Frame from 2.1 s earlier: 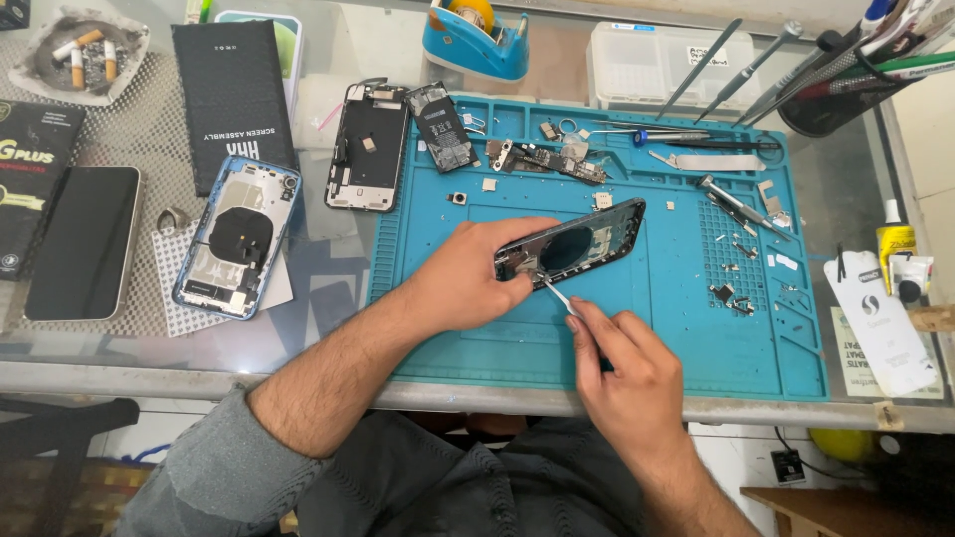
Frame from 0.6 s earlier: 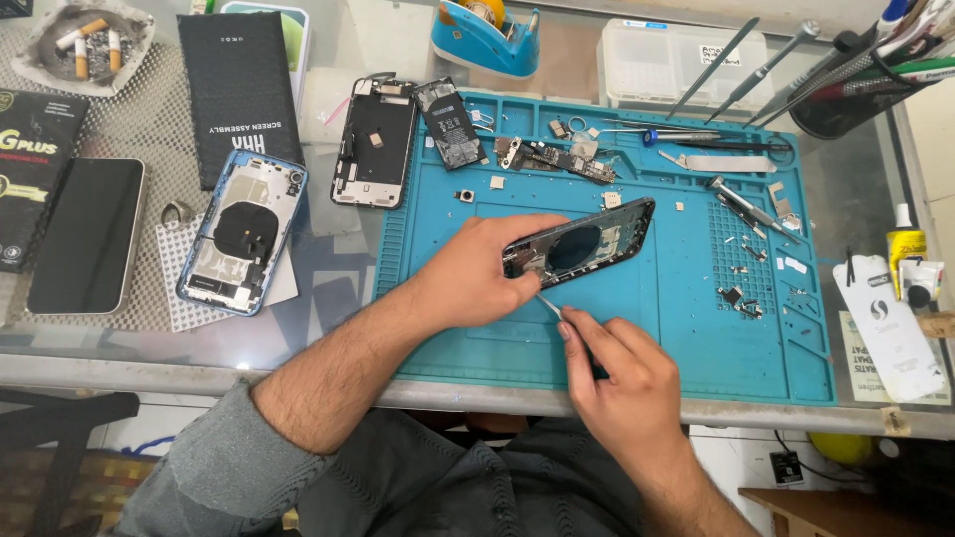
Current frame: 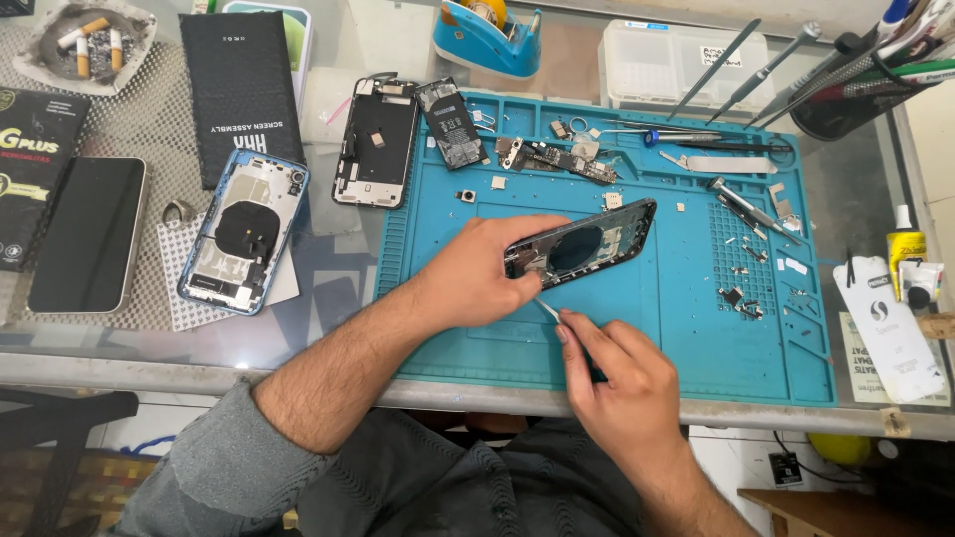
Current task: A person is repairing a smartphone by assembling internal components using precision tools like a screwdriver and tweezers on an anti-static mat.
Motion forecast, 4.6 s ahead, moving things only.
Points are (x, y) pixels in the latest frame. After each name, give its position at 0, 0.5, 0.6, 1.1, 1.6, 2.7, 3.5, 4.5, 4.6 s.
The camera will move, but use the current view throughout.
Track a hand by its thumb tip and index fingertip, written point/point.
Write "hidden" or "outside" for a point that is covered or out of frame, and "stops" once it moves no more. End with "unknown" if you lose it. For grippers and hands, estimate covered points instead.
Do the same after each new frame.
black phone rear housing: (580, 246) (580, 245) (579, 245) (579, 245) (580, 245) (572, 237) (573, 238) (567, 231) (566, 231)
metal tweezers: (561, 319) (558, 319) (558, 319) (557, 319) (559, 316) (578, 269) (605, 276) (670, 281) (675, 279)
small black flex cable: hidden hidden hidden hidden hidden hidden (569, 280) (607, 277) (614, 276)
left hand: (532, 273)/(572, 225) (532, 273)/(573, 226) (532, 271)/(571, 225) (530, 271)/(571, 225) (533, 270)/(570, 223) (539, 274)/(567, 214) (534, 263)/(575, 209) (538, 265)/(567, 195) (540, 267)/(568, 195)
right hand: (567, 329)/(563, 312) (564, 329)/(562, 314) (560, 328)/(560, 311) (560, 329)/(559, 310) (563, 325)/(561, 308) (553, 292)/(558, 262) (576, 279)/(574, 269) (647, 276)/(652, 270) (656, 274)/(661, 271)

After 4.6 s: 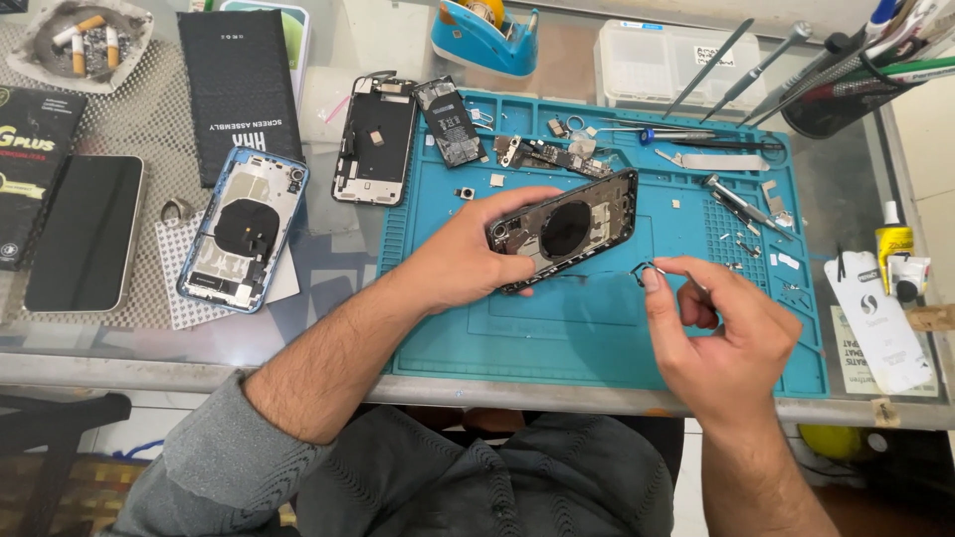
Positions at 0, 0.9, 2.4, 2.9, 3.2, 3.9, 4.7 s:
black phone rear housing: (564, 228) (566, 224) (566, 217) (557, 213) (563, 220) (554, 243) (544, 227)
metal tweezers: (671, 274) (625, 314) (576, 287) (626, 290) (732, 277) outside (810, 169)
small black flex cable: (612, 273) (576, 306) (541, 277) (583, 277) (643, 252) (849, 264) (731, 192)
left hand: (539, 264)/(565, 194) (524, 261)/(570, 193) (521, 255)/(564, 182) (514, 247)/(549, 180) (523, 255)/(565, 182) (501, 263)/(557, 208) (490, 256)/(547, 192)
right hand: (653, 270)/(658, 267) (613, 322)/(612, 309) (562, 286)/(559, 285) (590, 278)/(588, 280) (663, 257)/(666, 252) (860, 271)/(863, 264) (741, 184)/(747, 175)

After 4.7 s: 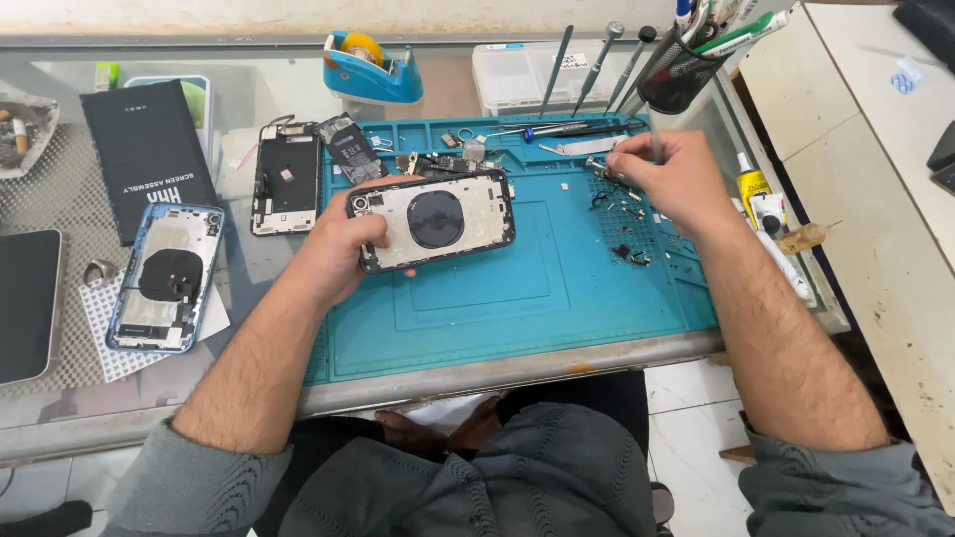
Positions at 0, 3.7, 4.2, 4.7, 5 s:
black phone rear housing: (433, 219) (458, 242) (457, 244) (459, 239) (461, 222)
metal tweezers: (654, 137) (543, 201) (544, 201) (555, 184) (567, 174)
right hand: (607, 160)/(609, 152) (514, 202)/(502, 214) (513, 204)/(506, 220) (523, 200)/(509, 214) (532, 192)/(511, 196)

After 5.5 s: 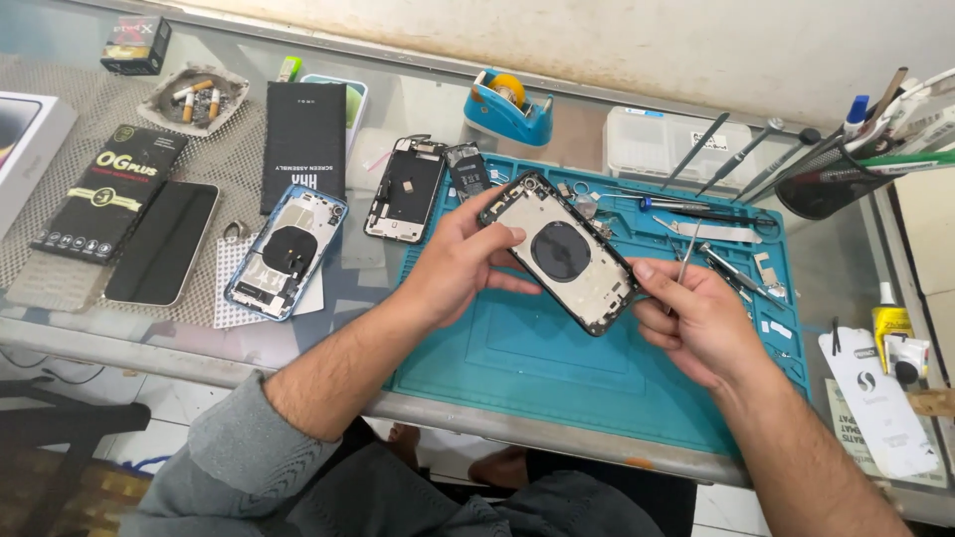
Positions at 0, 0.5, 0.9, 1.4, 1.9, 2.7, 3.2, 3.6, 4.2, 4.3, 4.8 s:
black phone rear housing: (560, 252) (547, 263) (543, 267) (530, 253) (457, 172) (485, 188) (461, 169) (492, 201) (537, 276) (537, 280) (547, 294)
metal tweezers: (683, 261) (657, 286) (645, 288) (653, 252) (706, 266) (584, 330) (569, 326) (627, 332) (791, 268) (785, 262) hidden
left hand: (522, 234)/(532, 193) (526, 241)/(534, 235) (528, 254)/(535, 232) (516, 241)/(518, 221) (401, 172)/(431, 132) (427, 179)/(453, 138) (409, 157)/(420, 124) (448, 183)/(464, 154) (528, 270)/(551, 235) (526, 271)/(550, 240) (525, 287)/(546, 239)
right hand: (639, 273)/(617, 266) (614, 315)/(592, 283) (603, 327)/(587, 294) (658, 264)/(631, 271) (699, 276)/(692, 250) (591, 338)/(582, 321) (580, 332)/(573, 319) (641, 350)/(629, 334) (808, 278)/(796, 274) (795, 271)/(793, 273) (670, 212)/(664, 194)

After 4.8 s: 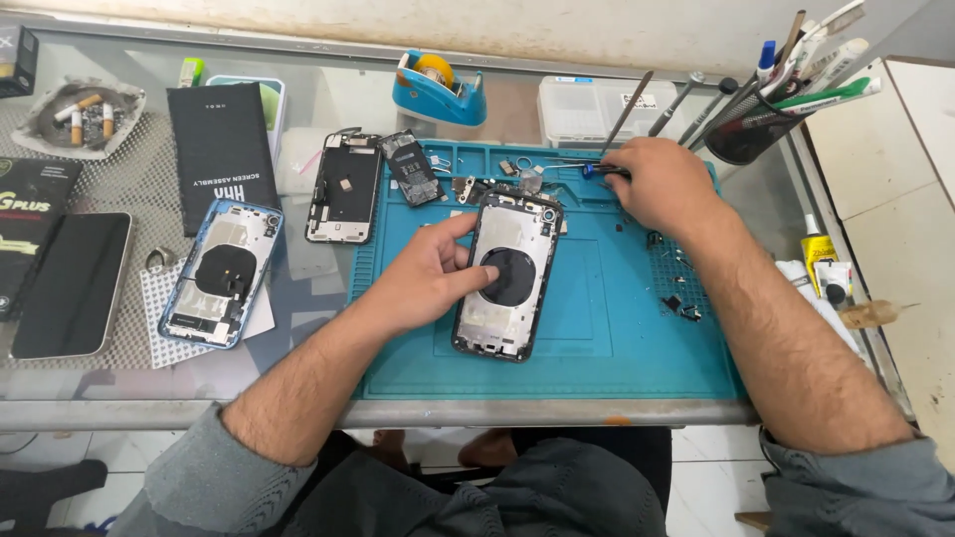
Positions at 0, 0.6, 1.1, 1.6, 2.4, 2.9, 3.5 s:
black phone rear housing: (507, 276) (519, 280) (520, 280) (515, 288) (510, 296) (519, 271) (450, 205)
blue-capped precision screwdriver: (612, 170) (603, 168) (603, 158) (604, 140) (603, 224) (607, 225) (602, 257)
left hand: (485, 273)/(498, 221) (490, 280)/(505, 231) (488, 281)/(501, 233) (497, 281)/(514, 240) (498, 263)/(520, 253) (456, 276)/(498, 211) (438, 172)/(480, 151)
right hand: (613, 178)/(605, 161) (608, 170)/(606, 164) (614, 168)/(612, 156) (621, 143)/(612, 133) (565, 222)/(548, 224) (570, 223)/(553, 222) (579, 255)/(564, 250)

